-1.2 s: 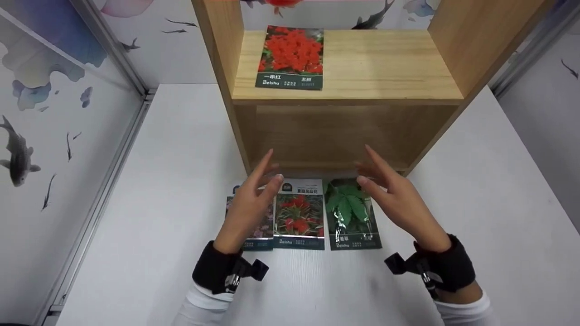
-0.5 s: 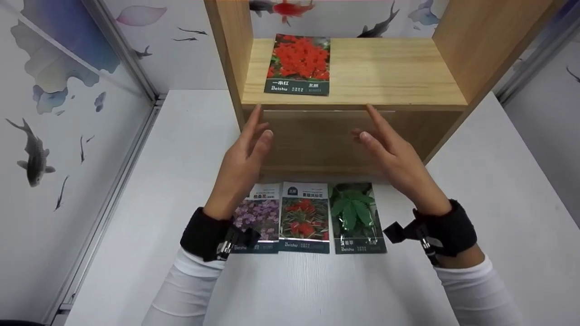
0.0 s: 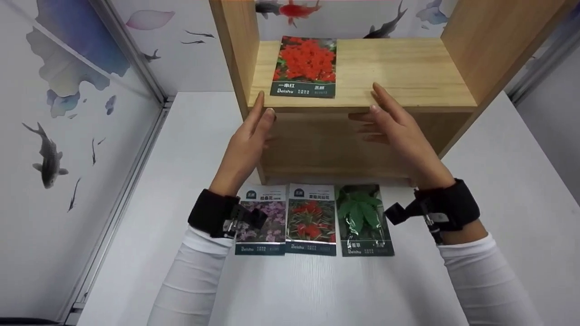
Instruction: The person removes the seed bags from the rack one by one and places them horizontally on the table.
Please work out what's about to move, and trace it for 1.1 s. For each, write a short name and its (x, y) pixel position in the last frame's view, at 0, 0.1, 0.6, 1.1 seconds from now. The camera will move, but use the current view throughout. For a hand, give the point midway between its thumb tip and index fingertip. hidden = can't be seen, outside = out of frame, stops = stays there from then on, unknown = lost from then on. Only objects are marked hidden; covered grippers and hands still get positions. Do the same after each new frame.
left hand: (272, 102) (272, 99) (273, 86) (276, 83)
right hand: (375, 95) (375, 94) (358, 88) (336, 86)

